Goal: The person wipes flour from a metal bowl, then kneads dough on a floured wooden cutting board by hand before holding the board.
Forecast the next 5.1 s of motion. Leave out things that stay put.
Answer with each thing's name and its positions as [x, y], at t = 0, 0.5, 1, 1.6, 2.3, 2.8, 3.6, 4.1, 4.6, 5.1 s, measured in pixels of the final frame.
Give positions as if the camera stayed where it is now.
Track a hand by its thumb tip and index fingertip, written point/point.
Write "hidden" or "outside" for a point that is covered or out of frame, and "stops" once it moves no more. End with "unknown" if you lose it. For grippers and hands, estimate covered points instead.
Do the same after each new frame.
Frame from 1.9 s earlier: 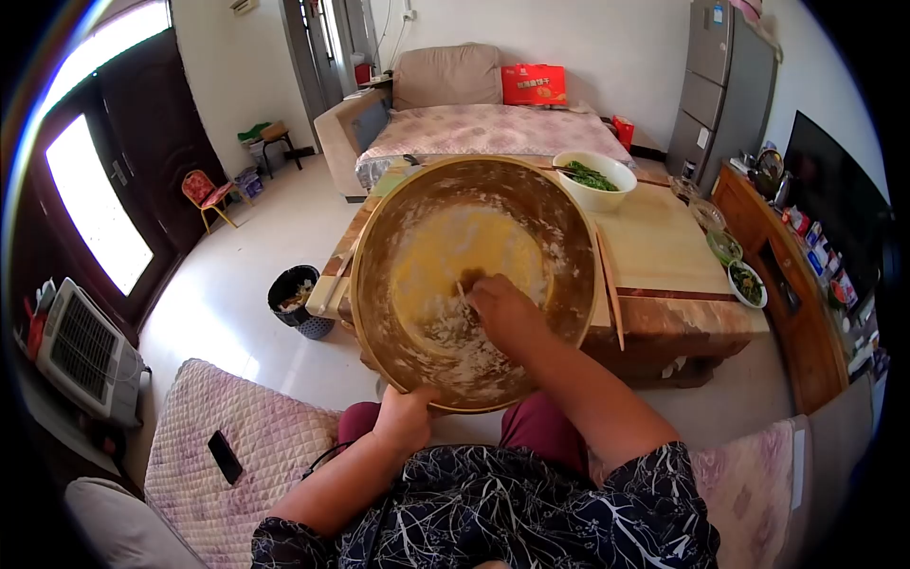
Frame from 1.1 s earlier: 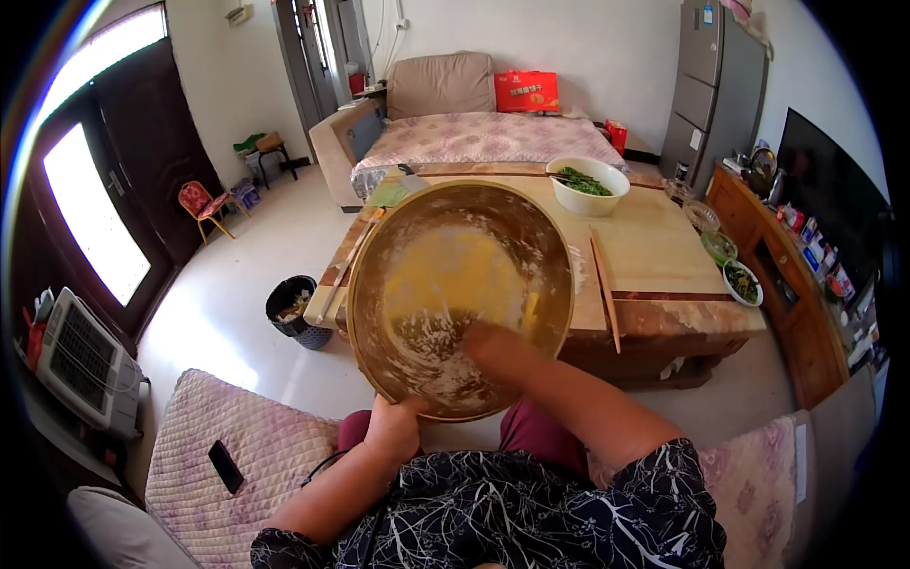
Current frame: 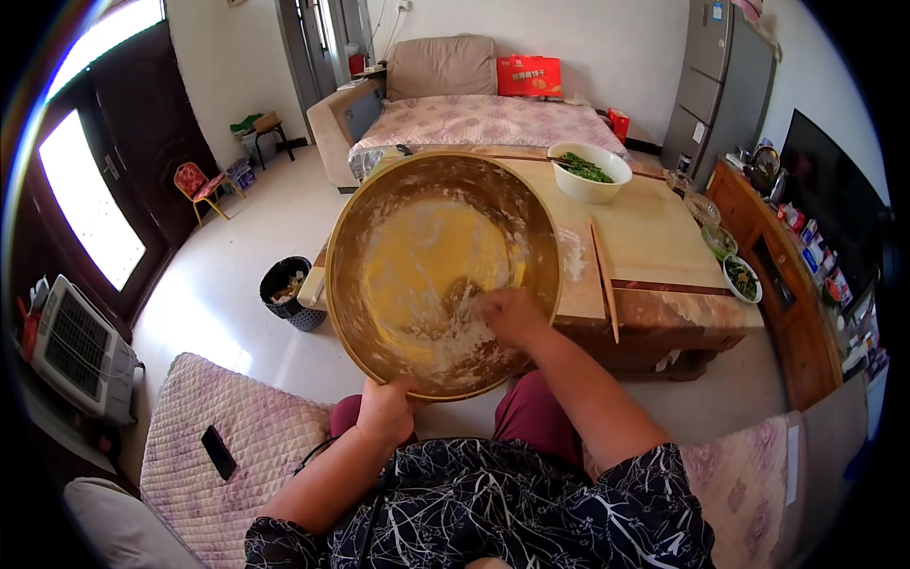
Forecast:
gold metal mixing bowl: [444, 276] [446, 273] [451, 273] [450, 280] [443, 280] [413, 264] [448, 191] [426, 168] [583, 204] [659, 253]
left hand: [412, 378]/[409, 349] [415, 380]/[412, 348] [414, 382]/[411, 349] [419, 379]/[415, 349] [415, 379]/[412, 350] [391, 355]/[391, 331] [401, 235]/[384, 190] [398, 211]/[377, 184] [554, 233]/[547, 231] [411, 248]/[386, 245]
right hand: [483, 310]/[475, 304] [487, 296]/[475, 285] [464, 320]/[455, 314] [460, 337]/[456, 336] [498, 286]/[494, 284] [404, 359]/[385, 346] [519, 279]/[525, 255] [545, 274]/[549, 261] [613, 256]/[608, 265] [676, 294]/[675, 299]

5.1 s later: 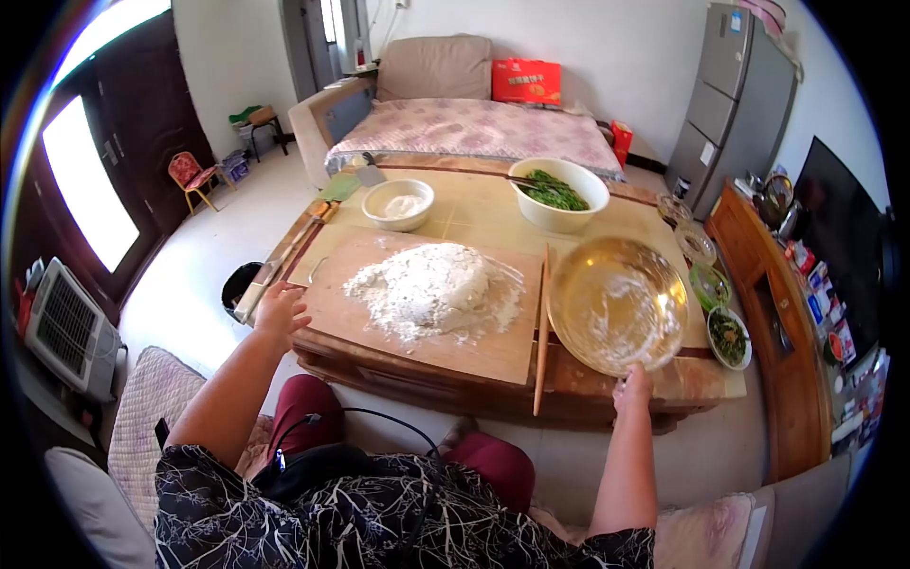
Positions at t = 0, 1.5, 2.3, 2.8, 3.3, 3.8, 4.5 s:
floury lump of dough: [432, 287] [432, 287] [414, 265] [399, 252] [370, 254] [375, 262] [405, 271]
left hand: [298, 288]/[284, 279] [317, 309]/[306, 286] [395, 274]/[386, 257] [402, 277]/[393, 257] [408, 224]/[409, 216] [416, 246]/[423, 243] [421, 263]/[427, 248]
right hand: [630, 360]/[628, 365] [469, 319]/[492, 306] [467, 275]/[493, 267] [430, 274]/[447, 244] [401, 289]/[404, 257] [409, 287]/[432, 252] [417, 289]/[446, 256]

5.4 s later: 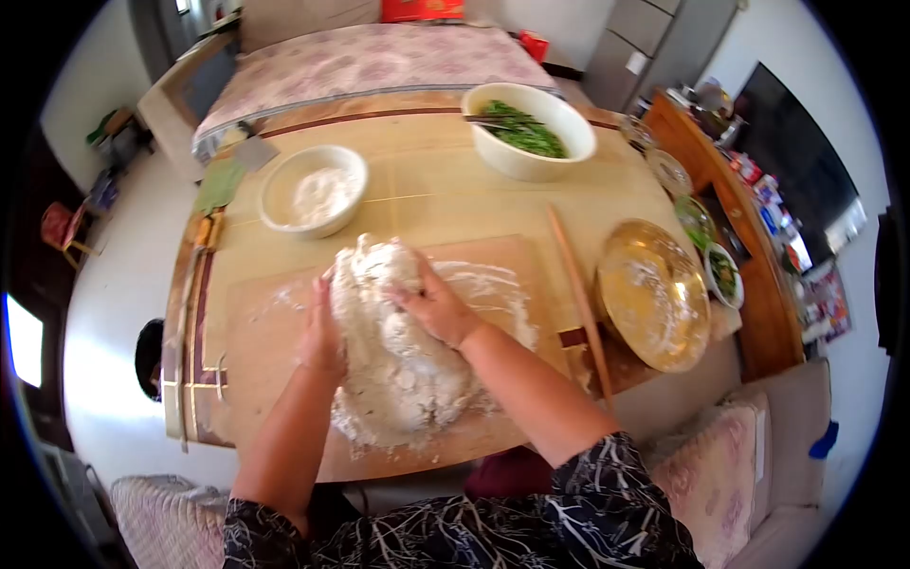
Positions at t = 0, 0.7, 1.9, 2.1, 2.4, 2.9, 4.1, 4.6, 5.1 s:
floury lump of dough: [394, 341] [379, 381] [387, 362] [362, 373] [376, 373] [388, 363] [393, 361] [391, 364] [395, 376]
left hand: [319, 277]/[347, 262] [370, 332]/[364, 295] [349, 268]/[339, 281] [345, 278]/[341, 276] [371, 357]/[365, 319] [359, 301]/[355, 295] [380, 340]/[371, 311] [361, 255]/[363, 268] [408, 380]/[398, 349]
right hand: [388, 284]/[395, 244] [415, 337]/[415, 298] [366, 280]/[389, 270] [363, 352]/[374, 320] [389, 393]/[385, 346] [378, 305]/[392, 275] [408, 363]/[397, 302] [411, 315]/[414, 273] [435, 406]/[436, 349]

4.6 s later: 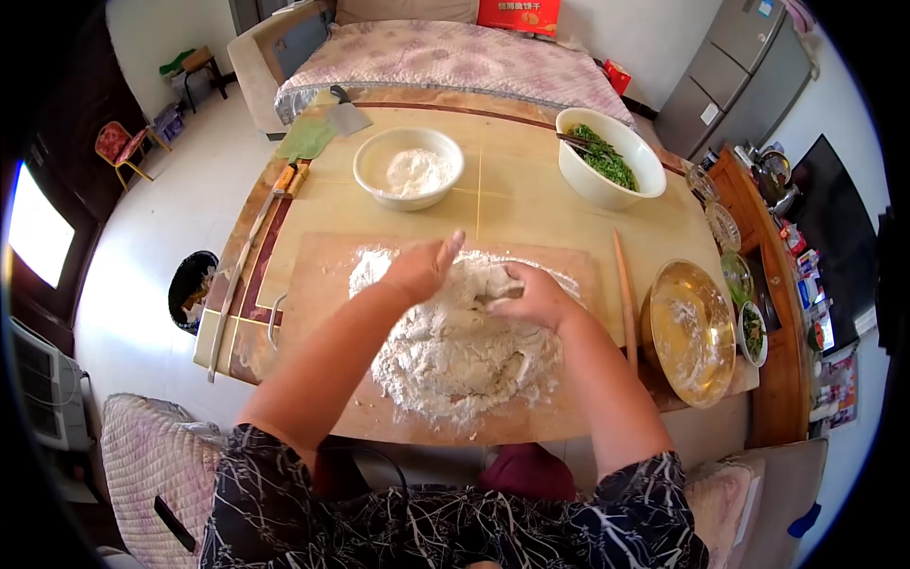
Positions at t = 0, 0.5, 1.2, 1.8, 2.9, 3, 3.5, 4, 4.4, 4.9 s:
floury lump of dough: [458, 339] [468, 347] [472, 335] [456, 327] [477, 338] [470, 338] [438, 322] [455, 336] [455, 330] [449, 341]
left hand: [459, 233]/[451, 248] [478, 353]/[474, 324] [474, 266]/[467, 266] [382, 256]/[380, 244] [441, 316]/[439, 271] [417, 302]/[413, 259] [367, 296]/[399, 270] [456, 322]/[467, 301] [429, 338]/[438, 321] [443, 334]/[455, 314]
right hand: [490, 297]/[496, 263] [499, 381]/[520, 326] [495, 313]/[503, 277] [537, 309]/[538, 290] [554, 308]/[556, 276] [556, 318]/[565, 289] [429, 345]/[463, 295] [484, 376]/[481, 334] [489, 313]/[499, 276] [500, 335]/[497, 319]

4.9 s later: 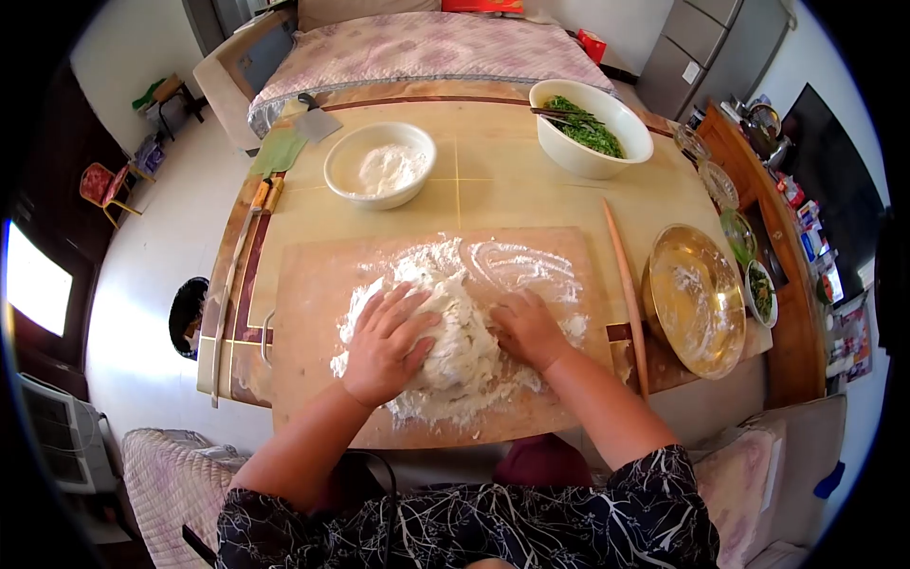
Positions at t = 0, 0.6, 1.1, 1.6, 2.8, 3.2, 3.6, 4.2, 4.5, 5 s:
left hand: [429, 332]/[439, 310] [443, 308]/[444, 267] [466, 264]/[450, 262] [466, 229]/[449, 203] [483, 228]/[443, 257] [455, 326]/[455, 306] [471, 266]/[455, 276] [493, 278]/[466, 280] [468, 339]/[465, 314] [468, 273]/[460, 284]
right hand: [492, 325]/[487, 308] [455, 308]/[461, 277] [479, 255]/[486, 263] [466, 294]/[472, 291] [499, 261]/[489, 268] [463, 347]/[472, 326] [480, 271]/[484, 281] [467, 350]/[472, 340] [476, 346]/[488, 325] [484, 266]/[493, 288]

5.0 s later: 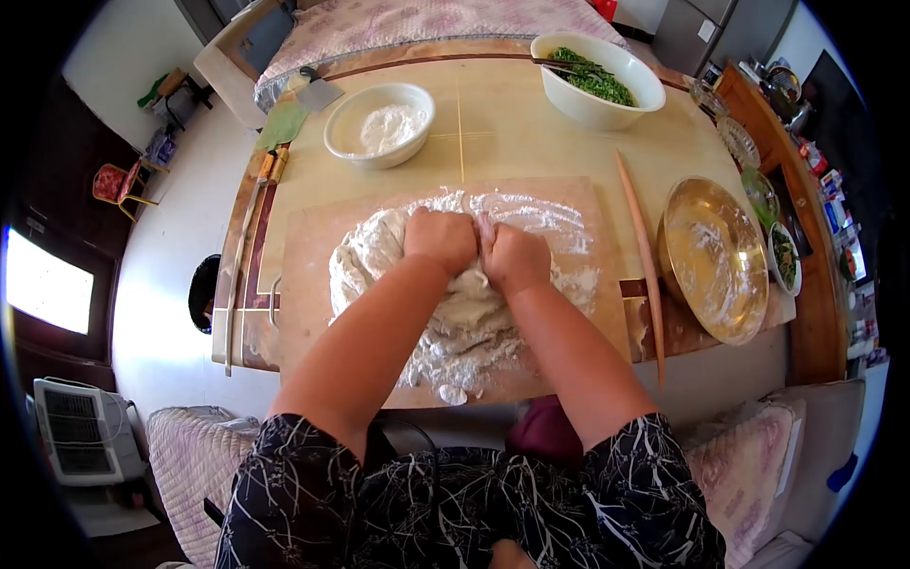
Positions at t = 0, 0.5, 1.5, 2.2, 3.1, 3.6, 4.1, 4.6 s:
floury lump of dough: [446, 287] [440, 293] [425, 295] [429, 286] [443, 296] [436, 289] [459, 293] [444, 290]
left hand: [467, 227]/[461, 240] [406, 220]/[393, 178] [381, 259]/[383, 232] [381, 201]/[376, 203] [395, 248]/[388, 233] [368, 218]/[375, 218] [405, 285]/[397, 257] [378, 214]/[383, 227]
right hand: [481, 218]/[495, 242] [459, 396]/[449, 371] [406, 223]/[409, 203] [411, 209]/[426, 198] [395, 229]/[412, 218] [409, 293]/[414, 272] [404, 282]/[422, 259] [406, 217]/[423, 228]

